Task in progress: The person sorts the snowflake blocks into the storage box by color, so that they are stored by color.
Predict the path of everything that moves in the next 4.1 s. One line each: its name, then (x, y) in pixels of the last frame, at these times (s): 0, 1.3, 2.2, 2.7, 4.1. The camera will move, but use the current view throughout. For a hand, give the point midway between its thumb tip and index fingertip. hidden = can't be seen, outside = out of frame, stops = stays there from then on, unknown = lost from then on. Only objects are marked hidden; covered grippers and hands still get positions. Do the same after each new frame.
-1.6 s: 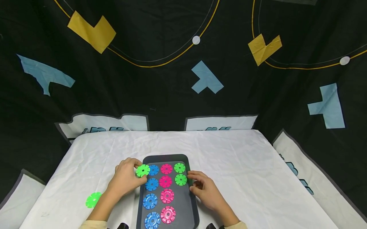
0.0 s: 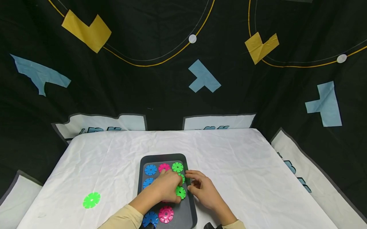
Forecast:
green snowflake block: (91, 200) hidden (90, 199) (92, 200) (160, 187)
left hand: (175, 193) (121, 170) (92, 197) (92, 198) (160, 188)

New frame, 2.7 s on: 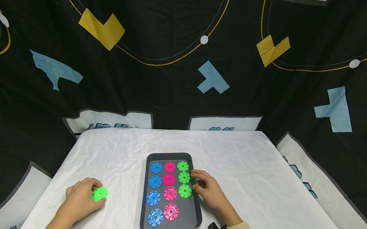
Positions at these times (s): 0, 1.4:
green snowflake block: (100, 194) (167, 184)
left hand: (100, 193) (167, 186)

